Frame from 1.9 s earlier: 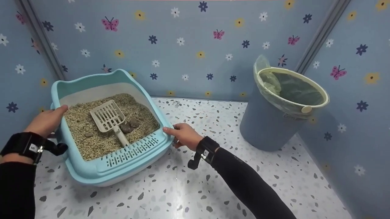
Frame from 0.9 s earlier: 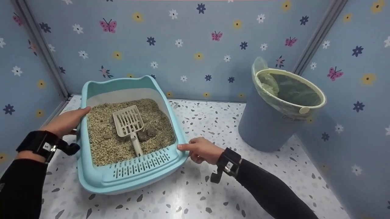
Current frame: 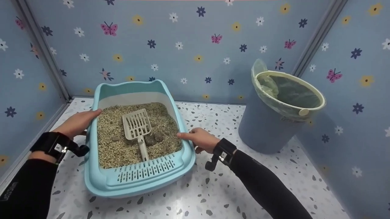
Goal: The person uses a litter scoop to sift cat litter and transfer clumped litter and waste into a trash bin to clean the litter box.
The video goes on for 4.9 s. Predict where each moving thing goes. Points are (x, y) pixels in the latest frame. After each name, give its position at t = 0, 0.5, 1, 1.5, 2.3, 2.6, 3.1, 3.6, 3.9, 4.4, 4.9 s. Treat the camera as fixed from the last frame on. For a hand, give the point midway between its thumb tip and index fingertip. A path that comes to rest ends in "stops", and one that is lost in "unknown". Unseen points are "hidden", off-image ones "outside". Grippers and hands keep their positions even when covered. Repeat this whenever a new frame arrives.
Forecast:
light blue litter box: (138, 137) (155, 141) (162, 143) (166, 144) stops
beige slotted litter scoop: (138, 129) (138, 129) (138, 129) (138, 129) (138, 129) (163, 132) (162, 130) (159, 128) (159, 125) (167, 121) (186, 127)
left hand: (97, 110) (114, 110) (124, 110) (128, 109) (122, 119) stops
right hand: (177, 136) (191, 147) (200, 152) (204, 154) (178, 146) (168, 150) (164, 156) (166, 154) (172, 144) (183, 124) (203, 120)

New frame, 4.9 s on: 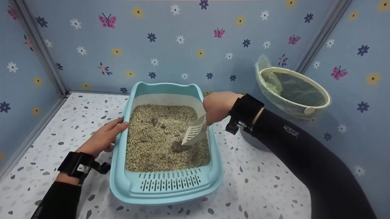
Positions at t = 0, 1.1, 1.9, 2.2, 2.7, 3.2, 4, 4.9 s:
beige slotted litter scoop: (196, 130) (198, 152) (183, 150) (172, 148) (162, 148) (154, 148) (152, 148) (160, 129)
large brown litter clump: (180, 146) (180, 146) (172, 145) (162, 145) (151, 150) (145, 146) (143, 146) (153, 125)
right hand: (205, 117) (200, 133) (189, 137) (181, 139) (168, 146) (164, 148) (161, 147) (170, 134)

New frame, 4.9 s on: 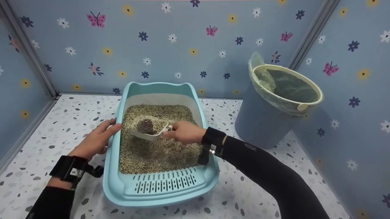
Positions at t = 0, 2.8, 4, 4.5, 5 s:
beige slotted litter scoop: (153, 130) hidden hidden (167, 136) (175, 141)
large brown litter clump: (146, 126) hidden hidden (164, 137) (171, 140)

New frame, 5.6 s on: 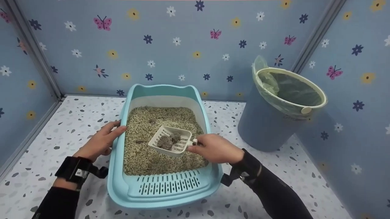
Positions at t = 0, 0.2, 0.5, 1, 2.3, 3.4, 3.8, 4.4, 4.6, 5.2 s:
beige slotted litter scoop: (173, 141) (175, 139) (176, 138) (181, 133) (249, 72) (285, 75) (286, 73) (270, 69) (241, 80) (189, 123)
large brown litter clump: (167, 142) (169, 140) (169, 139) (175, 132) (245, 70) (280, 77) hidden hidden hidden hidden
right hand: (188, 147) (188, 146) (189, 145) (196, 139) (259, 84) (294, 86) (300, 84) (276, 83) (252, 90) (202, 119)

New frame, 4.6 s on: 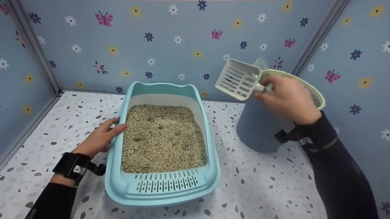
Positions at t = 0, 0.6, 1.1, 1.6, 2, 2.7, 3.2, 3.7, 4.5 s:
beige slotted litter scoop: (241, 81) (188, 122) (193, 137) (197, 140) (191, 138) (185, 137) (180, 136) (170, 135) (154, 141)
right hand: (252, 91) (201, 118) (194, 118) (188, 120) (191, 118) (189, 117) (185, 121) (178, 125) (160, 137)

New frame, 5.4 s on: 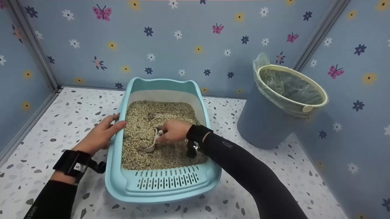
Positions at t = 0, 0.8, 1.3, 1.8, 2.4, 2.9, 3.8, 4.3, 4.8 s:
beige slotted litter scoop: (150, 140) (145, 140) (144, 141) stops

